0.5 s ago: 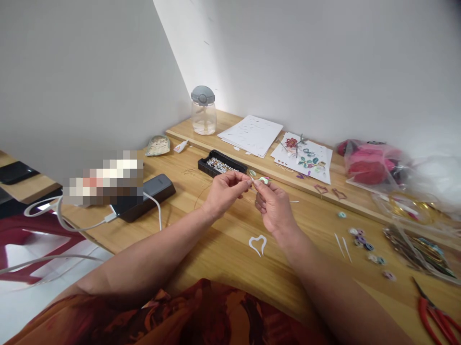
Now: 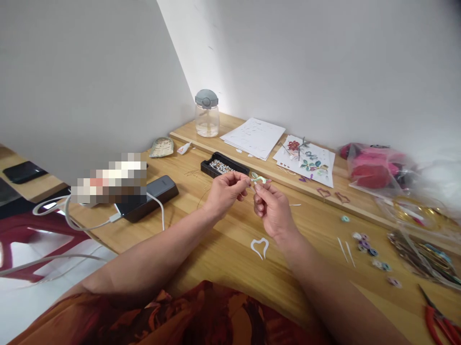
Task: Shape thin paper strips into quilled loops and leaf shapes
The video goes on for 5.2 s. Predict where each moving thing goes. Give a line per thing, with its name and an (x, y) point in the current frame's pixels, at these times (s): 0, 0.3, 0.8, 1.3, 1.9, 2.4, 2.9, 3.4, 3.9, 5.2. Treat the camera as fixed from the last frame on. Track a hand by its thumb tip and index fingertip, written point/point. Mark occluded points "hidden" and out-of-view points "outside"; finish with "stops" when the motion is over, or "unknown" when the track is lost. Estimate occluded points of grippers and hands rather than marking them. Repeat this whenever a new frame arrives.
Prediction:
pale green and white curved strip piece on thin wire: (261, 180) (259, 178) (259, 179) (259, 180) (271, 198) (259, 181) (266, 194) (256, 177) (270, 199) (255, 179)
left hand: (253, 180)/(248, 183) (251, 177)/(247, 181) (253, 179)/(248, 182) (252, 180)/(247, 185) (262, 195)/(257, 196) (252, 180)/(247, 182) (257, 191)/(253, 193) (248, 177)/(244, 180) (261, 196)/(257, 196) (248, 177)/(244, 179)
right hand: (256, 185)/(257, 190) (254, 187)/(254, 191) (253, 190)/(253, 195) (250, 192)/(251, 197) (269, 187)/(268, 188) (247, 194)/(251, 200) (266, 189)/(265, 191) (247, 195)/(250, 200) (267, 184)/(268, 186) (244, 196)/(248, 202)

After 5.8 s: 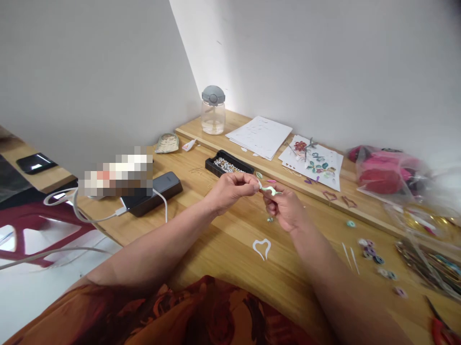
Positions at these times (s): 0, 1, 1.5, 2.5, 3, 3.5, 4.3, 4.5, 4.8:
pale green and white curved strip piece on thin wire: (269, 190) (274, 207) (261, 179) (270, 193) (269, 193) (268, 190) stops
left hand: (260, 188)/(257, 190) (264, 202)/(261, 202) (254, 180)/(250, 182) (263, 190)/(256, 191) (263, 191)/(256, 189) (263, 188)/(254, 187) (259, 184)/(250, 186) stops
right hand: (261, 190)/(264, 193) (269, 192)/(270, 194) (248, 198)/(253, 205) (263, 204)/(269, 208) (271, 206)/(271, 198) (278, 201)/(277, 203) (272, 207)/(273, 211) (271, 205)/(272, 202) (271, 203)/(276, 201)

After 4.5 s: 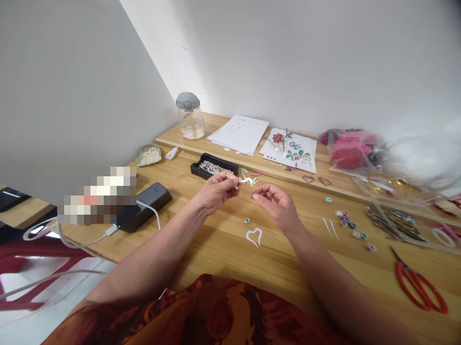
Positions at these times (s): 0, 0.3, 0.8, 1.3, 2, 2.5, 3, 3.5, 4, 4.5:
pale green and white curved strip piece on thin wire: (248, 180) (249, 181) (249, 183) (250, 187) (238, 170) (245, 177) (248, 181) (248, 184) (248, 183) (255, 195)
left hand: (241, 180)/(233, 183) (241, 180)/(234, 184) (242, 181)/(236, 185) (243, 184)/(237, 187) (231, 170)/(224, 176) (238, 178)/(231, 179) (242, 181)/(236, 183) (242, 182)/(236, 184) (242, 182)/(237, 184) (249, 192)/(242, 192)
right hand: (254, 196)/(255, 194) (254, 194)/(259, 192) (259, 191)/(261, 192) (266, 187)/(266, 187) (280, 181)/(283, 183) (266, 187)/(271, 175) (262, 188)/(264, 191) (273, 182)/(274, 184) (271, 184)/(270, 186) (262, 188)/(262, 190)

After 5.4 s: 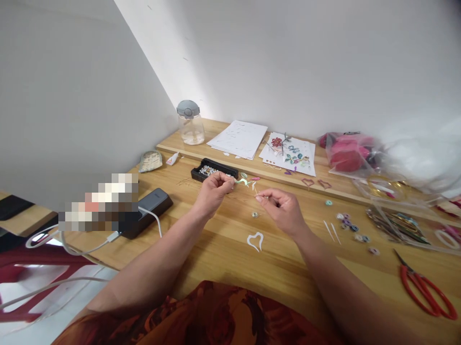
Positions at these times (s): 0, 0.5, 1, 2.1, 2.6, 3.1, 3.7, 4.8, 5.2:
pale green and white curved strip piece on thin wire: (243, 181) (249, 190) (251, 188) (232, 168) (236, 168) (198, 139) (249, 177) (246, 180) (250, 180)
small green thread spool: (254, 214) (254, 214) (254, 214) (254, 214) (259, 208) (270, 205) (283, 202) stops
left hand: (237, 181)/(231, 183) (243, 189)/(237, 189) (244, 187)/(238, 189) (226, 171)/(219, 177) (227, 172)/(221, 177) (194, 152)/(182, 160) (237, 179)/(230, 183) (236, 181)/(234, 185) (237, 182)/(238, 182)
right hand: (258, 198)/(257, 199) (256, 199)/(255, 200) (262, 194)/(263, 197) (265, 193)/(266, 197) (257, 206)/(257, 208) (280, 194)/(279, 195) (287, 197)/(286, 174) (237, 185)/(241, 188) (242, 184)/(246, 189)

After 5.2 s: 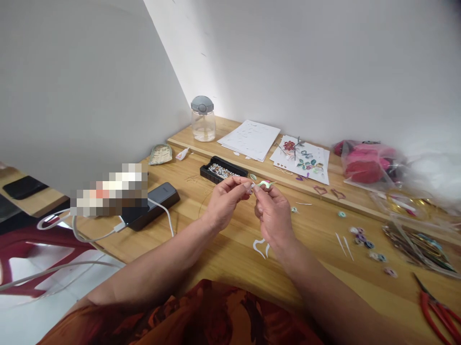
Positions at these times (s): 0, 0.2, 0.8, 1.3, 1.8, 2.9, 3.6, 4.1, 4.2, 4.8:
pale green and white curved strip piece on thin wire: (264, 183) (264, 183) (261, 185) (256, 181) (265, 202) (262, 201) (261, 186) (259, 202) (263, 206) (255, 184)
left hand: (250, 184)/(251, 184) (251, 184)/(251, 187) (253, 185)/(249, 187) (248, 181)/(243, 183) (257, 197)/(254, 199) (256, 198)/(254, 199) (251, 186)/(248, 190) (252, 197)/(250, 198) (256, 201)/(253, 203) (247, 183)/(243, 185)
right hand: (255, 186)/(258, 192) (255, 186)/(259, 192) (253, 187)/(256, 194) (247, 193)/(249, 199) (264, 193)/(264, 196) (259, 197)/(262, 201) (250, 195)/(256, 199) (258, 193)/(259, 196) (260, 193)/(261, 195) (243, 197)/(248, 202)

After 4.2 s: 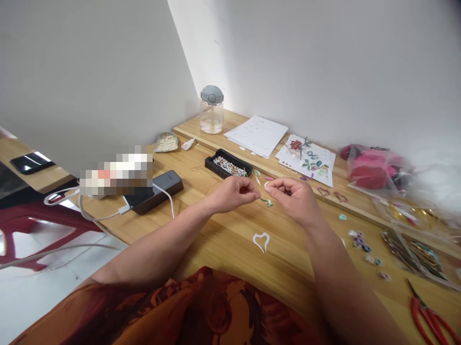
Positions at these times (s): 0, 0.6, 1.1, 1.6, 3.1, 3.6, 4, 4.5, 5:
pale green and white curved strip piece on thin wire: (267, 201) (261, 179) (273, 201) (266, 180) (259, 176) (254, 165) (259, 173) (238, 150) (229, 143)
left hand: (260, 196)/(257, 197) (253, 177)/(249, 179) (264, 196)/(261, 198) (256, 178)/(253, 182) (252, 176)/(247, 178) (244, 167)/(241, 171) (253, 173)/(247, 176) (229, 153)/(226, 158) (221, 147)/(219, 152)
right hand: (265, 188)/(266, 190) (248, 191)/(252, 196) (266, 189)/(268, 193) (256, 188)/(260, 192) (275, 178)/(273, 181) (272, 182)/(272, 182) (263, 187)/(265, 189) (272, 185)/(274, 188) (264, 196)/(267, 199)

